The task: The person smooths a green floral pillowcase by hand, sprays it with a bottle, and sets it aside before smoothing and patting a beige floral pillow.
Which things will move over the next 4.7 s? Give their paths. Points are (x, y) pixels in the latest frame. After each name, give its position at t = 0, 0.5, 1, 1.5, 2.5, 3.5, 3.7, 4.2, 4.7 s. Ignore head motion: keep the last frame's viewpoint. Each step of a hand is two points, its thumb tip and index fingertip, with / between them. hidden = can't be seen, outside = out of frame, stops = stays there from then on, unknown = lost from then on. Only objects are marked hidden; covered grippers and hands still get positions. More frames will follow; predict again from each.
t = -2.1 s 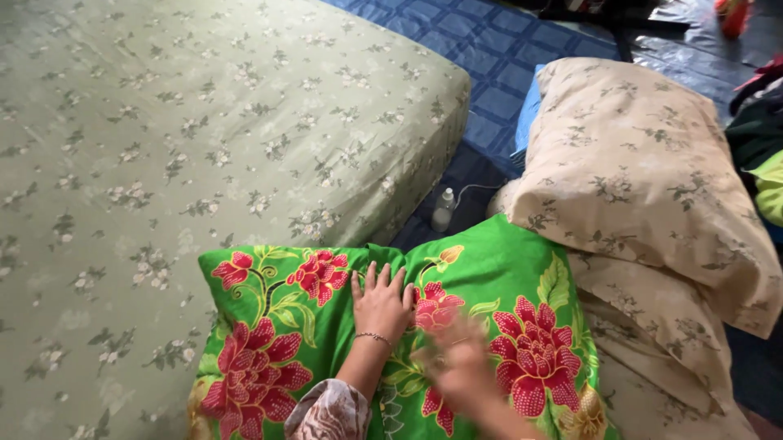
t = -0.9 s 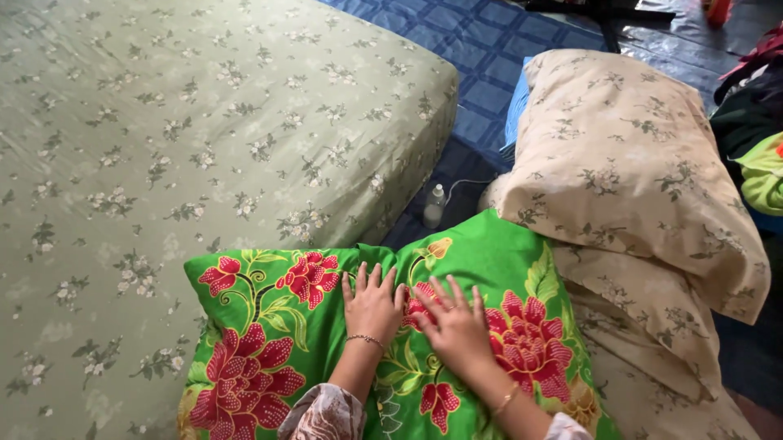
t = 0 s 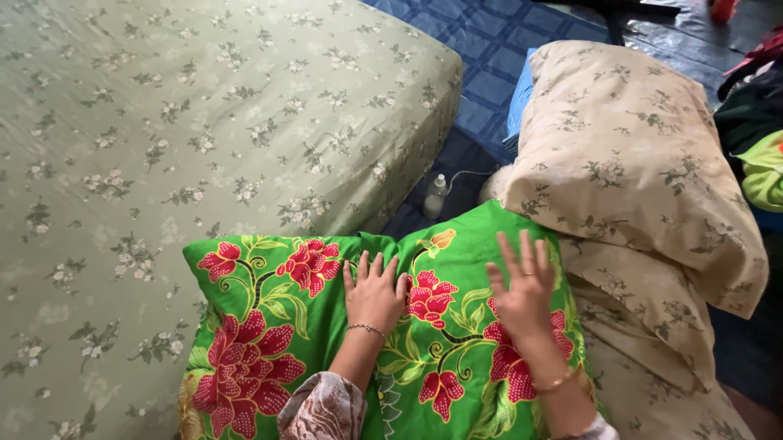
left hand: (405, 276)/(393, 256) (405, 275)/(393, 256) (404, 276)/(392, 256) (404, 275)/(393, 255) (403, 272)/(392, 251) (454, 302)/(454, 271) (515, 411)/(523, 364) outside/(423, 390) (400, 294)/(387, 262)
right hand: (488, 270)/(500, 237) (514, 270)/(524, 245) (463, 295)/(466, 260) (510, 291)/(516, 264) (541, 326)/(550, 299) (572, 344)/(576, 323) (548, 358)/(554, 329) (574, 300)/(579, 274) (431, 275)/(428, 250)

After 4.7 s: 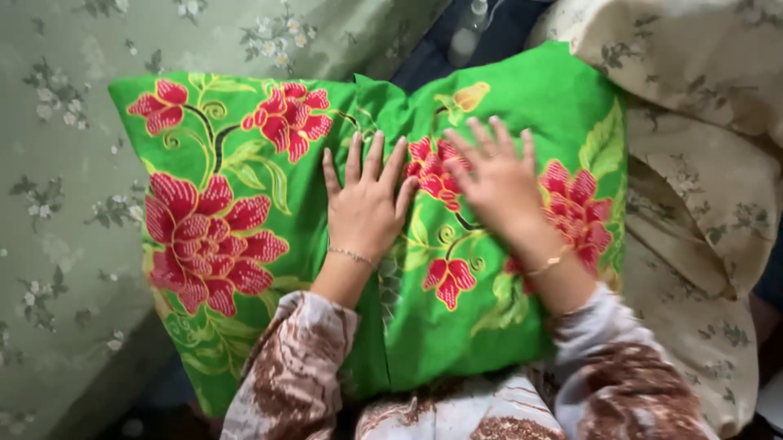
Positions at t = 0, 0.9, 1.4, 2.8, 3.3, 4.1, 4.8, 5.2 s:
green floral pillow: (382, 232) (369, 218) (359, 225) (362, 227) (360, 228) (363, 244) (370, 244) (377, 232)
left hand: (413, 181)/(401, 140) (375, 270)/(348, 263) (381, 277)/(362, 268) (262, 183)/(233, 135) (247, 117)/(216, 71) (254, 265)/(226, 225) (337, 263)/(314, 224) (332, 351)/(325, 319)
right hand: (454, 162)/(454, 130) (360, 217)/(340, 178) (348, 208)/(328, 173) (338, 210)/(317, 175) stops

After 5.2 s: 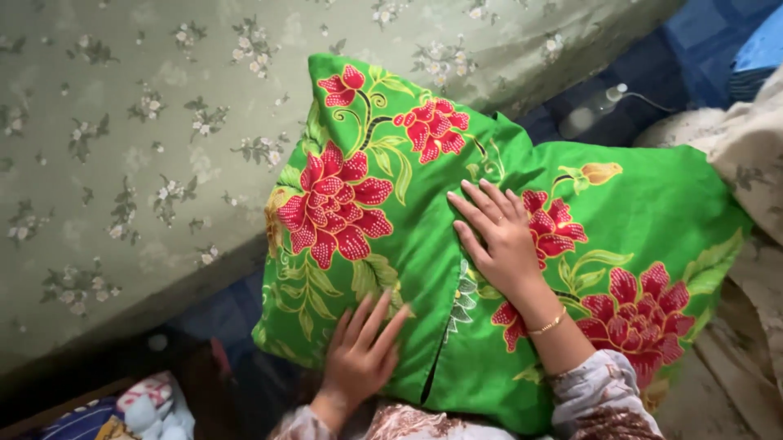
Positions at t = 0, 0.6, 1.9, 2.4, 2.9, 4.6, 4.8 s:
green floral pillow: (477, 257) (478, 256) (478, 262) (475, 259) (477, 264) (384, 80) outside
left hand: (393, 344)/(401, 314) (414, 192)/(392, 141) (380, 103)/(360, 75) (428, 191)/(420, 146) (304, 225)/(298, 201) unknown
right hand: (458, 224)/(451, 194) (459, 224)/(453, 194) (459, 223)/(452, 196) (460, 223)/(453, 195) (460, 228)/(453, 198) (732, 41)/(723, 14) outside

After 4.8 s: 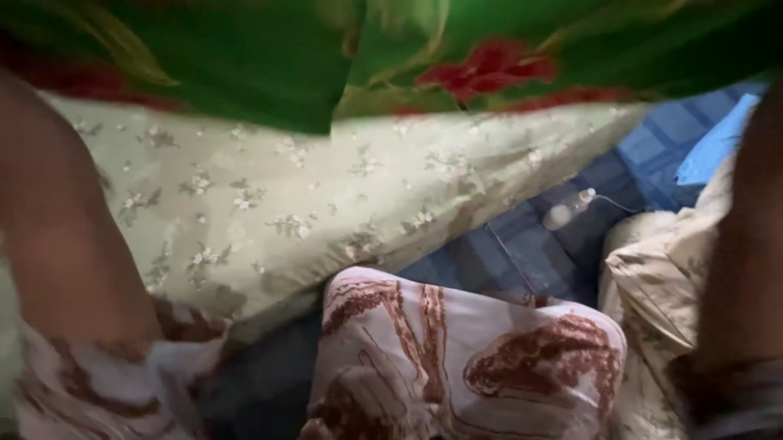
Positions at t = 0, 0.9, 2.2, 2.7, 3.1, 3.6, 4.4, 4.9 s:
green floral pillow: (391, 55) (377, 152) (390, 163) (355, 143) (361, 140) (343, 143) (338, 135) (338, 135)
small clear spray bottle: (568, 210) (568, 210) (568, 210) (568, 210) (608, 179) (673, 118) (225, 131) (225, 114)
right hand: (714, 57)/(715, 39) (411, 148)/(415, 111) (510, 117)/(532, 90) (574, 191)/(578, 181) (576, 180)/(612, 179) (652, 130)/(730, 124) (246, 111)/(220, 37) (246, 85)/(229, 28)

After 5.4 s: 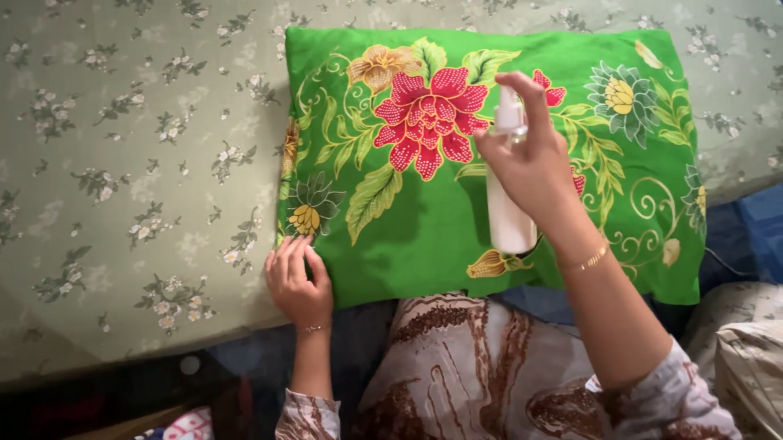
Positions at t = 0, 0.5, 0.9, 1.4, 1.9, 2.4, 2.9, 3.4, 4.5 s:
green floral pillow: (489, 165) (489, 165) (489, 165) (489, 165) (489, 165) (489, 165) (489, 165) (466, 164) (200, 11)
small clear spray bottle: (511, 177) (514, 274) (586, 317) (670, 263) (752, 244) (656, 321) (703, 346) (624, 293) hidden
left hand: (308, 248)/(307, 239) (305, 248)/(305, 238) (298, 249)/(300, 240) (294, 252)/(297, 242) (292, 254)/(295, 244) (296, 247)/(298, 240) (262, 228)/(253, 217) (270, 214)/(252, 205) outside
right hand: (474, 136)/(501, 84) (474, 232)/(512, 192) (538, 283)/(591, 257) (596, 213)/(662, 183) (708, 199)/outside (606, 283)/(666, 265) (669, 316)/(746, 335) (614, 283)/(677, 284) outside

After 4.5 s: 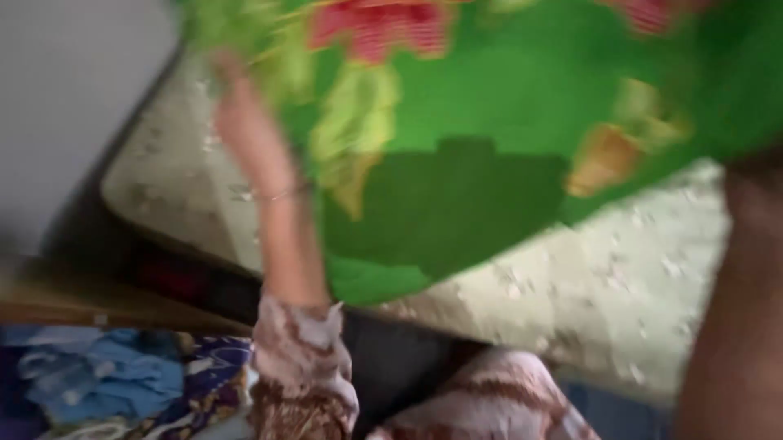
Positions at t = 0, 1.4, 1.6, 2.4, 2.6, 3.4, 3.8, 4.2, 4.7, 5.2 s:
green floral pillow: (471, 110) (345, 82) hidden hidden hidden hidden hidden hidden hidden hidden
left hand: (235, 66)/(276, 84) (472, 124)/(458, 92) (712, 301)/(746, 281) outside outside outside outside (550, 261)/(557, 228) (572, 258)/(563, 234) (539, 256)/(539, 242)
right hand: (781, 39)/(765, 16) (569, 191)/(562, 167) outside outside outside outside outside outside outside outside

